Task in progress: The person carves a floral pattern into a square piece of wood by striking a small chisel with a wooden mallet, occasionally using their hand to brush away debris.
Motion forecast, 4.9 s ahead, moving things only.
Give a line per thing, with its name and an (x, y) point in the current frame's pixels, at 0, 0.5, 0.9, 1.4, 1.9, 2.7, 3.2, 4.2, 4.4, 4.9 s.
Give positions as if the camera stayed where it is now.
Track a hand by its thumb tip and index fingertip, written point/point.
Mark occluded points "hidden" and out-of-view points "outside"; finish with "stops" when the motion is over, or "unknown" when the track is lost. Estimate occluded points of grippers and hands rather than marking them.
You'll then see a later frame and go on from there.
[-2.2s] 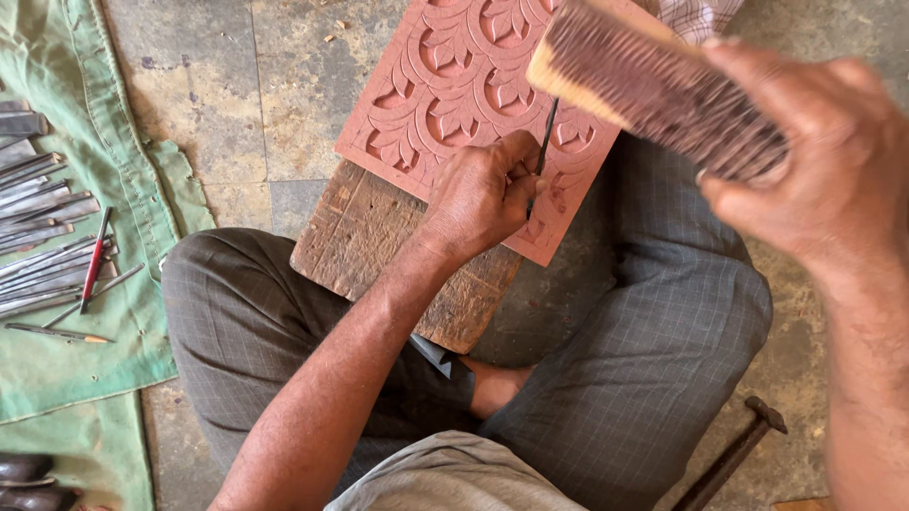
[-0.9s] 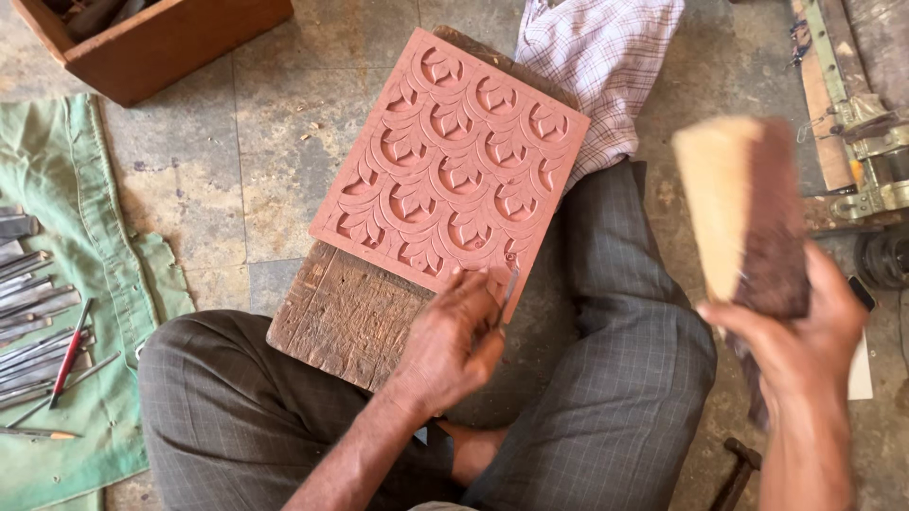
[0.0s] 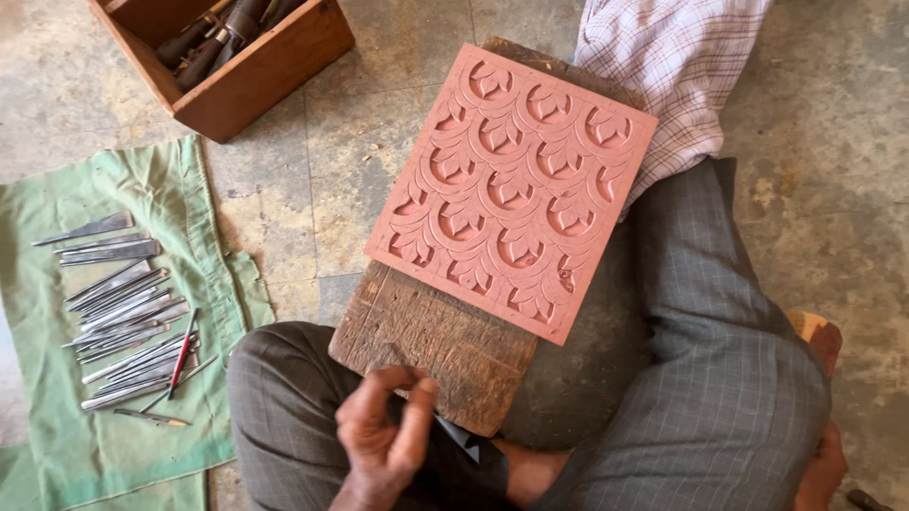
small thin metal chisel: (402, 396) (305, 297) (323, 160) (372, 131) (434, 135) (467, 147) (471, 148) (461, 142) (458, 144) (450, 147)
two-tone wooden mallet: (815, 355) (830, 382) (822, 424) (816, 417) (838, 416) (865, 410) (750, 241) (575, 55) (565, 74) (550, 72)
left hand: (423, 381)/(420, 378) (344, 304)/(335, 297) (349, 186)/(342, 168) (389, 152)/(379, 138) (449, 157)/(446, 143) (458, 167)/(468, 161) (464, 172)/(464, 166) (450, 167)/(452, 164) (451, 170)/(450, 164) (453, 173)/(440, 167)
right hand: (785, 430)/(793, 411) (820, 407)/(814, 392) (828, 384)/(807, 369) (852, 381)/(792, 351) (897, 402)/(811, 381) (865, 403)/(832, 371) (697, 315)/(766, 253) (598, 146)/(607, 33) (616, 138)/(594, 41) (605, 124)/(574, 36)

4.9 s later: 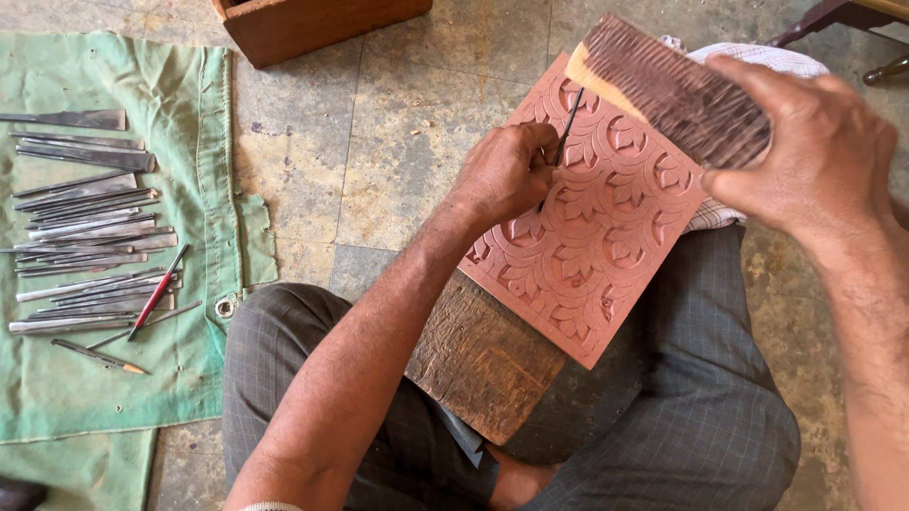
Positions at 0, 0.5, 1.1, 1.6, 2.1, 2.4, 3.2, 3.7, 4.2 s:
small thin metal chisel: (560, 149) (553, 146) (545, 151) (537, 156) (538, 164) (550, 141) (570, 156) (571, 157) (561, 156)
two-tone wooden mallet: (685, 105) (676, 90) (655, 90) (656, 72) (672, 61) (712, 88) (725, 114) (721, 107) (706, 103)
left hand: (553, 175)/(544, 166) (544, 175)/(536, 169) (539, 176)/(533, 172) (539, 178)/(529, 178) (540, 185)/(532, 185) (549, 163)/(550, 155) (559, 183)/(562, 167) (561, 186)/(552, 174) (561, 182)/(555, 166)
right hand: (720, 168)/(725, 78) (703, 164)/(709, 66) (701, 138)/(698, 46) (692, 146)/(686, 48) (689, 126)/(710, 22) (701, 160)/(752, 58) (704, 208)/(765, 107) (689, 197)/(743, 112) (699, 173)/(754, 89)

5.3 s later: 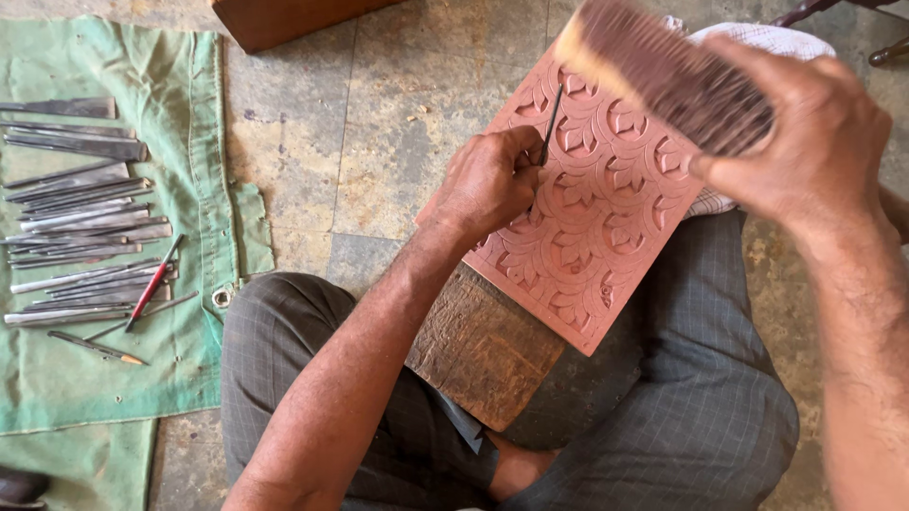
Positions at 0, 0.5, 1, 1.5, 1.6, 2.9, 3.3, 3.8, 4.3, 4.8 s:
small thin metal chisel: (544, 149) (533, 122) (634, 166) (644, 167) (644, 167) (635, 170) (632, 167) (627, 168) (620, 168) (617, 170)
two-tone wooden mallet: (679, 85) (714, 93) (803, 149) (812, 170) (809, 169) (775, 152) (812, 123) (778, 125) (746, 130) (799, 108)
left hand: (527, 176)/(530, 167) (541, 152)/(537, 148) (621, 194)/(613, 185) (629, 195)/(630, 182) (629, 195)/(629, 182) (625, 198)/(612, 188) (621, 195)/(604, 186) (606, 188)/(606, 185) (609, 192)/(603, 188) (614, 197)/(600, 193)
right hand: (697, 159)/(725, 56) (684, 177)/(744, 68) (755, 228)/(829, 147) (767, 253)/(832, 177) (766, 254)/(831, 179) (763, 237)/(828, 141) (767, 201)/(858, 103) (776, 200)/(834, 99) (765, 201)/(795, 111) (763, 176)/(817, 80)

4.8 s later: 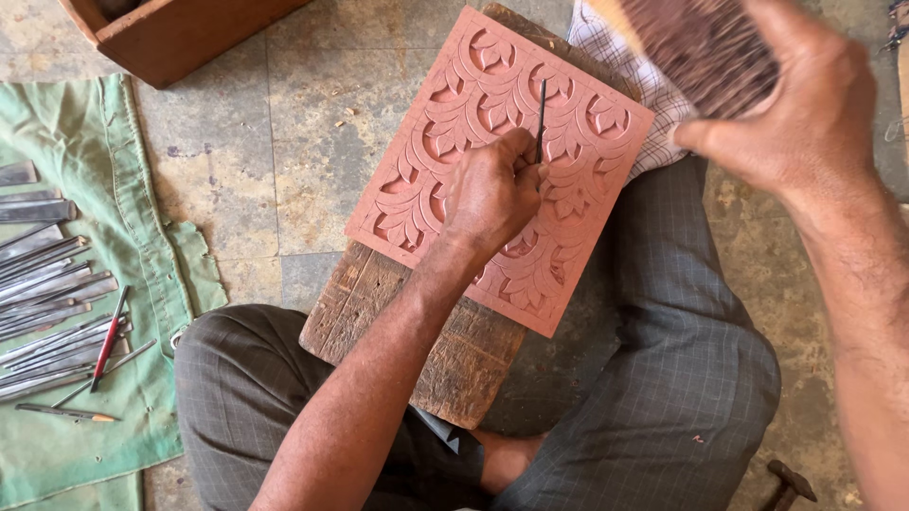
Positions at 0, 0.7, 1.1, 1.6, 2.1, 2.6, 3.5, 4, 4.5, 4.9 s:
small thin metal chisel: (540, 142) (533, 151) (530, 151) (525, 161) (523, 166) (519, 171) (501, 138) (562, 145) stops
two-tone wooden mallet: (699, 48) (639, 72) (656, 51) (626, 77) (621, 83) (618, 68) (664, 94) (732, 106) (719, 107) (708, 91)
left hand: (542, 170)/(527, 168) (536, 177)/(526, 170) (537, 176)/(524, 175) (533, 178)/(520, 178) (532, 181)/(521, 184) (530, 184)/(518, 190) (520, 158)/(510, 157) (553, 176)/(545, 166) (555, 175)/(552, 161) (555, 178)/(544, 168)
right hand: (679, 125)/(708, 16) (686, 118)/(689, 37) (674, 111)/(695, 24) (670, 117)/(667, 35) (668, 120)/(655, 42) (649, 122)/(640, 26) (678, 155)/(710, 60) (710, 193)/(777, 88) (697, 197)/(757, 93) (686, 175)/(747, 69)

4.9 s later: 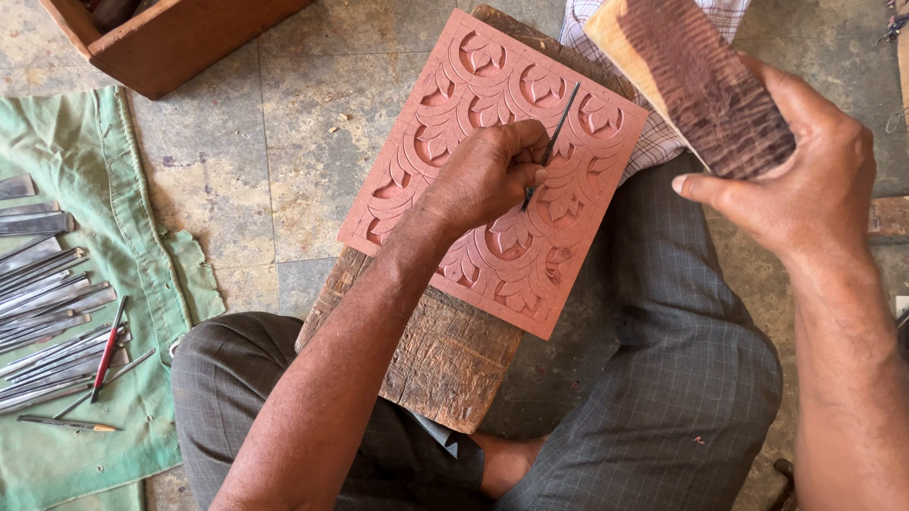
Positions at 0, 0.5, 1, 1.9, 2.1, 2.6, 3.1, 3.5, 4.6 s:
small thin metal chisel: (550, 148) (547, 148) (537, 145) (521, 151) (514, 154) (514, 168) (514, 175) (537, 155) (540, 160)
two-tone wooden mallet: (696, 88) (673, 92) (721, 63) (688, 51) (634, 59) (613, 79) (636, 58) (698, 98) (678, 112)
left hand: (547, 178)/(536, 168) (544, 175)/(532, 168) (532, 174)/(516, 170) (523, 177)/(509, 174) (513, 179)/(504, 179) (522, 183)/(508, 184) (516, 188)/(512, 191) (530, 182)/(522, 173) (537, 192)/(523, 180)
right hand: (676, 172)/(734, 66) (683, 184)/(716, 71) (675, 146)/(720, 45) (652, 123)/(674, 26) (666, 105)/(658, 20) (663, 123)/(655, 40) (650, 125)/(670, 7) (672, 177)/(731, 76) (678, 195)/(722, 93)

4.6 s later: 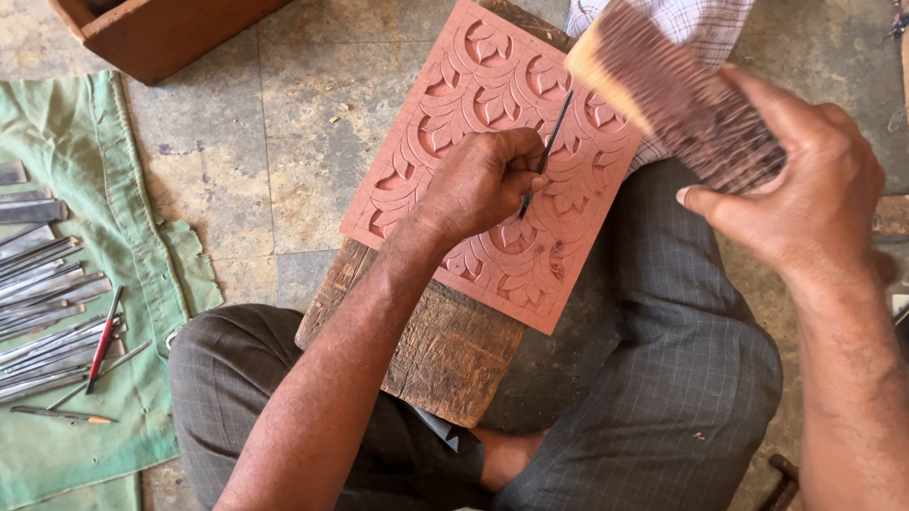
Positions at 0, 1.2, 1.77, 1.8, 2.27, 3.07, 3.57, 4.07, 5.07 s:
small thin metal chisel: (545, 153) (532, 153) (516, 158) (514, 158) (507, 194) (544, 391) (232, 309) (222, 257) (440, 213)
two-tone wooden mallet: (687, 105) (679, 80) (631, 87) (635, 82) (730, 145) (778, 427) (738, 429) (738, 427) (789, 389)
left hand: (542, 185)/(528, 173) (532, 182)/(514, 181) (515, 182)/(509, 180) (513, 182)/(508, 179) (518, 215)/(507, 211) (521, 395)/(530, 393) (275, 294)/(254, 297) (257, 254)/(229, 252) (543, 261)/(548, 245)
right hand: (685, 190)/(733, 86) (674, 155)/(719, 47) (656, 145)/(675, 48) (654, 139)/(678, 40) (703, 249)/(755, 149) (835, 399)/(802, 353) (786, 370)/(755, 338) (763, 378)/(752, 344) (838, 403)/(775, 343)

